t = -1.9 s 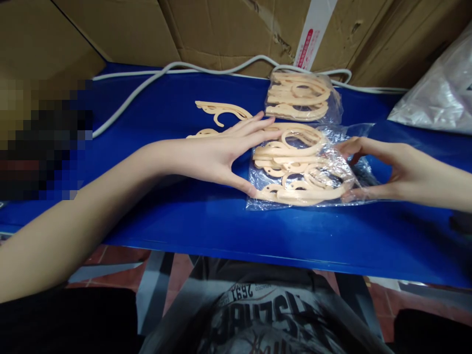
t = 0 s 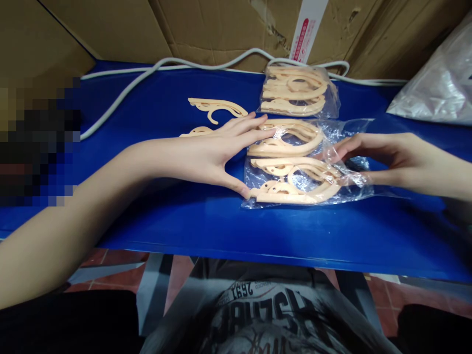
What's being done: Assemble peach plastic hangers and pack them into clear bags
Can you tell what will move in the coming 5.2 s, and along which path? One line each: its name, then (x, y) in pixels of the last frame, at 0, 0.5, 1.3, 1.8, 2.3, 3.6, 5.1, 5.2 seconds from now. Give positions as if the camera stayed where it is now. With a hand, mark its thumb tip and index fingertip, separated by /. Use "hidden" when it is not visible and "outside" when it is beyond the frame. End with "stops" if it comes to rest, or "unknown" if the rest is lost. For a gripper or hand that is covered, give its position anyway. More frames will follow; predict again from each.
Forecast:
peach folding plastic hanger: (296, 183) (294, 181) (290, 173) (284, 166) stops
peach folding plastic hanger: (215, 114) (215, 114) (215, 114) (215, 114) (221, 116) (218, 113) (297, 158) (297, 157)
clear plastic bag of hangers: (304, 163) (302, 162) (300, 157) (296, 152) (294, 150) (308, 160) stops
right hand: (342, 179)/(329, 163) (338, 183)/(326, 163) (330, 185)/(319, 162) (320, 171)/(318, 159) (330, 157)/(336, 140) (356, 149)/(361, 113) (322, 159)/(331, 142) (322, 157)/(332, 140)

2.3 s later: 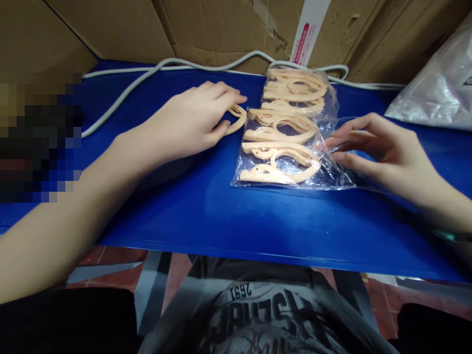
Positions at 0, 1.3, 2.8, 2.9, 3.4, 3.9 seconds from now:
peach folding plastic hanger: (221, 116) (218, 113) (296, 158) (296, 157) (305, 173) (316, 164)
clear plastic bag of hangers: (293, 150) (306, 160) stops
left hand: (233, 121)/(245, 101) (227, 128)/(219, 128) (282, 161)/(291, 145) (285, 176)/(296, 131) (287, 218)/(308, 137) (285, 189)/(307, 142)
right hand: (328, 158)/(334, 142) (353, 150)/(358, 116) (321, 159)/(329, 143) (320, 157)/(330, 141) (325, 156)/(326, 145) (336, 146)/(331, 136)

